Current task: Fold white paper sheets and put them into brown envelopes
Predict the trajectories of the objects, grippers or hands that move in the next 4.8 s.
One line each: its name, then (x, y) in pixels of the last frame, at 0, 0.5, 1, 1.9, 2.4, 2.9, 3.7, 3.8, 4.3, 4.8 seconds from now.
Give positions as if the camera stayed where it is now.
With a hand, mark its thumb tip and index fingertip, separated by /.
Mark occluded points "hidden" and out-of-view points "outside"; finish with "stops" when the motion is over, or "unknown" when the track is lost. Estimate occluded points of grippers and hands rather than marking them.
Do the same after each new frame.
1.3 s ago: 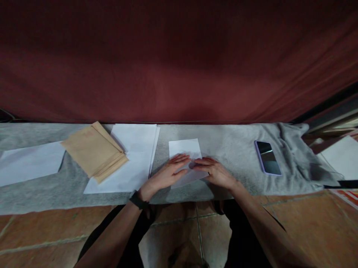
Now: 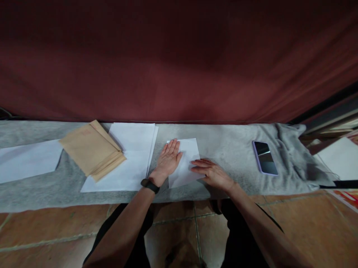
folded white paper sheet: (185, 162) (184, 152) (184, 152) (182, 154) (182, 154) (180, 155) (182, 153) stops
left hand: (181, 153)/(180, 143) (170, 170)/(178, 163) (174, 159)/(173, 164) (169, 157)/(167, 151) (168, 157)/(165, 149) (169, 157)/(168, 153) (186, 163)/(180, 150) (184, 162)/(177, 149) (175, 160)/(169, 149) (184, 160)/(186, 147)
right hand: (201, 175)/(190, 172) (198, 165)/(194, 163) (198, 155)/(197, 157) (195, 154)/(196, 149) (195, 154)/(196, 149) (189, 156)/(187, 149) (189, 160)/(188, 148) (191, 159)/(191, 147) (197, 158)/(197, 148) (186, 158)/(184, 148)

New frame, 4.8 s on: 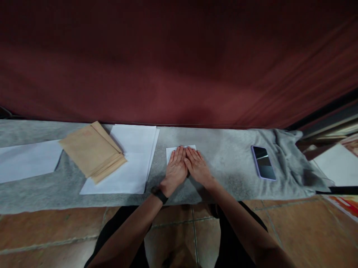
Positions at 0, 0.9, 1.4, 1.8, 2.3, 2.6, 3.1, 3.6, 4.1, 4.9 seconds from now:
left hand: (184, 163)/(186, 150) (179, 162)/(172, 149) (175, 168)/(180, 160) (175, 154)/(174, 155) (173, 152)/(172, 148) (172, 154)/(171, 146) (179, 158)/(179, 148) (182, 172)/(183, 157) (178, 171)/(175, 156) (181, 178)/(181, 162)
right hand: (186, 161)/(185, 151) (196, 160)/(198, 149) (191, 169)/(191, 156) (198, 157)/(196, 158) (198, 151)/(197, 154) (196, 152)/(195, 153) (194, 154)/(193, 147) (180, 170)/(180, 157) (183, 173)/(187, 157) (186, 177)/(189, 161)

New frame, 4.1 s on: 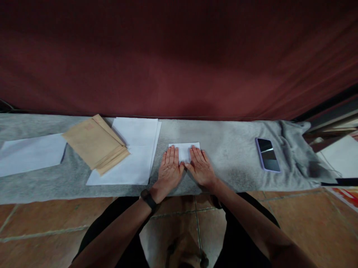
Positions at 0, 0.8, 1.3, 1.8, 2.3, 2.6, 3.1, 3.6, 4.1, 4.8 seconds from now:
left hand: (180, 163)/(178, 148) (184, 170)/(184, 154) (183, 176)/(181, 159) (178, 174)/(174, 158) (188, 166)/(190, 150) (185, 163)/(188, 147) (182, 158)/(179, 145) (180, 157)/(172, 145) (183, 164)/(182, 150) (180, 172)/(178, 156)
right hand: (186, 165)/(189, 150) (189, 169)/(191, 153) (187, 177)/(192, 158) (192, 175)/(198, 156) (185, 163)/(185, 149) (183, 159)/(184, 147) (186, 157)/(190, 145) (192, 157)/(198, 144) (192, 161)/(194, 147) (188, 172)/(193, 155)

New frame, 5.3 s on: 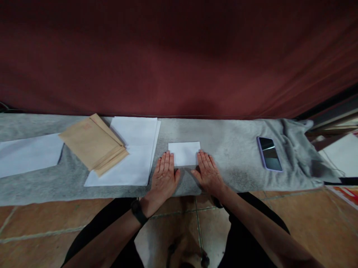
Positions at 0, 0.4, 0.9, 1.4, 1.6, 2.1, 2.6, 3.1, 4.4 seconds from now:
left hand: (177, 170)/(172, 155) (185, 175)/(187, 158) (180, 174)/(178, 158) (185, 165)/(185, 149) (188, 164)/(189, 149) (181, 159)/(181, 146) (178, 157)/(173, 144) (175, 154)/(171, 142) unknown
right hand: (192, 171)/(198, 153) (185, 176)/(187, 159) (187, 177)/(193, 158) (186, 162)/(187, 149) (182, 159)/(183, 147) (184, 159)/(187, 146) (189, 158)/(194, 144) (189, 160)/(196, 147) (199, 152)/(199, 151)

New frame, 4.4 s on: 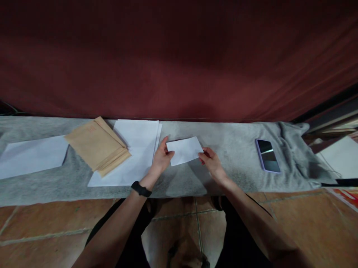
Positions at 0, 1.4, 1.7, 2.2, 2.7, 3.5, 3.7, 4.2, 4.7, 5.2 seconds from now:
right hand: (199, 153)/(200, 153) (186, 171)/(189, 155) (190, 170)/(194, 154) (196, 163)/(198, 150) (186, 158)/(187, 148) (191, 158)/(197, 145) (192, 158)/(197, 145) (191, 163)/(192, 149) (191, 169)/(190, 155) (183, 166)/(178, 159)

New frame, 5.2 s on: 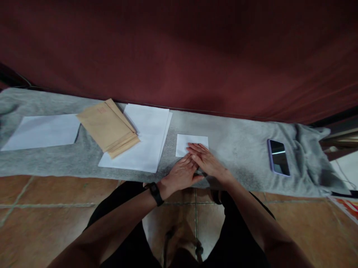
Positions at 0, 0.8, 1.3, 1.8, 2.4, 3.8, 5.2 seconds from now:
left hand: (204, 178)/(202, 160) (202, 178)/(202, 161) (192, 158)/(192, 164) (193, 155)/(191, 141) (186, 149)/(178, 136) (190, 149)/(183, 136) (193, 162)/(191, 146)
right hand: (191, 157)/(185, 150) (190, 153)/(187, 143) (192, 163)/(187, 152) (194, 171)/(189, 158) (201, 163)/(204, 149) (199, 152)/(205, 139) (196, 162)/(201, 147)

